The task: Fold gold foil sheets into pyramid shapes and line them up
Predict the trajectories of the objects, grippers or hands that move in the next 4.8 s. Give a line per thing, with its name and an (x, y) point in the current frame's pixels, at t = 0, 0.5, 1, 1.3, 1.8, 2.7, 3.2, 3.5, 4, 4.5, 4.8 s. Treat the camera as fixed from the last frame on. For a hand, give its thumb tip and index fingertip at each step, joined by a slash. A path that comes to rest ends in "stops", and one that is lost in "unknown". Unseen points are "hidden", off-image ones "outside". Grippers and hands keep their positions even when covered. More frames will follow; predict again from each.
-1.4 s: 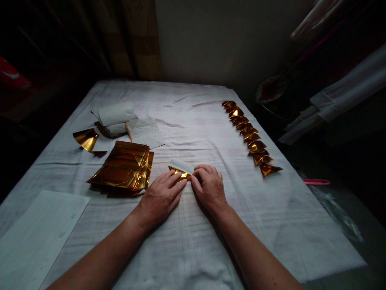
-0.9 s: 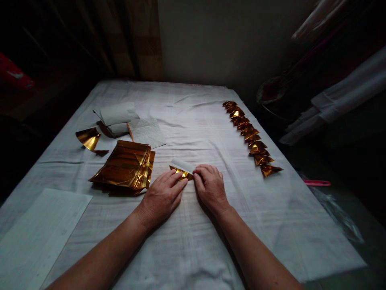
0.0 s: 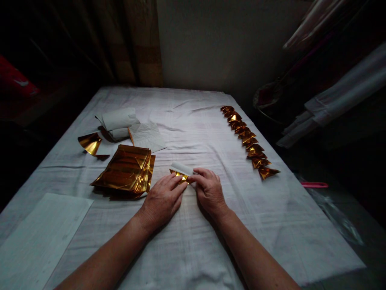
partly folded gold foil sheet with white backing: (184, 175) (183, 174) (185, 176) (186, 175) (183, 176) (181, 176) (180, 179) (184, 185) (184, 180) stops
left hand: (180, 193)/(187, 184) (180, 193)/(187, 184) (181, 192)/(188, 184) (181, 193)/(187, 184) (175, 188)/(182, 179) (174, 184)/(177, 174) (179, 184)/(176, 182) (181, 189)/(177, 190) (177, 181)/(175, 184) (176, 180)/(174, 179) (176, 181)/(174, 178)
right hand: (198, 182)/(188, 179) (193, 183)/(185, 176) (198, 186)/(189, 180) (196, 187)/(191, 180) (184, 186)/(189, 181) (180, 185)/(188, 182) (185, 185)/(188, 182) (191, 188)/(191, 187) (195, 179)/(194, 182) stops

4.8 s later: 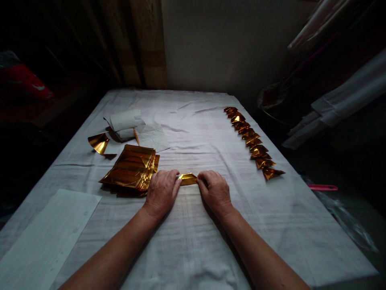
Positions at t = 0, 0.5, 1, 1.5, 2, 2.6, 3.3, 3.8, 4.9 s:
left hand: (179, 179)/(178, 177) (180, 181)/(181, 180) (180, 182)/(184, 178) (186, 186)/(189, 177) (183, 198)/(187, 179) (177, 196)/(181, 180) (176, 194)/(181, 180) (181, 183)/(182, 180) (174, 176)/(174, 171)
right hand: (199, 178)/(198, 180) (200, 178)/(198, 180) (183, 194)/(183, 175) (192, 194)/(194, 173) (191, 194)/(194, 173) (191, 191)/(190, 173) (195, 190)/(192, 176) (197, 183)/(192, 177) (199, 181)/(194, 180)

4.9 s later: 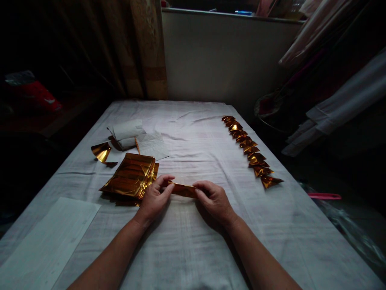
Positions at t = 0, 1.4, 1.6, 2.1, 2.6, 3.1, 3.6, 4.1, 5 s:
partly folded gold foil sheet with white backing: (183, 190) (187, 190) (189, 186) (186, 184) (188, 183) (184, 182) (180, 185) (185, 185) (184, 184)
left hand: (173, 184)/(173, 179) (187, 195)/(184, 178) (181, 191)/(180, 179) (174, 186)/(176, 182) (178, 192)/(180, 188) (178, 197)/(180, 188) (167, 193)/(179, 185) (173, 196)/(182, 189) (176, 203)/(181, 202)
right hand: (198, 190)/(193, 188) (197, 185)/(194, 182) (202, 181)/(200, 179) (199, 186)/(195, 183) (202, 183)/(198, 171) (189, 191)/(187, 192) (188, 194)/(182, 188) (182, 198)/(181, 199) (185, 192)/(187, 197)

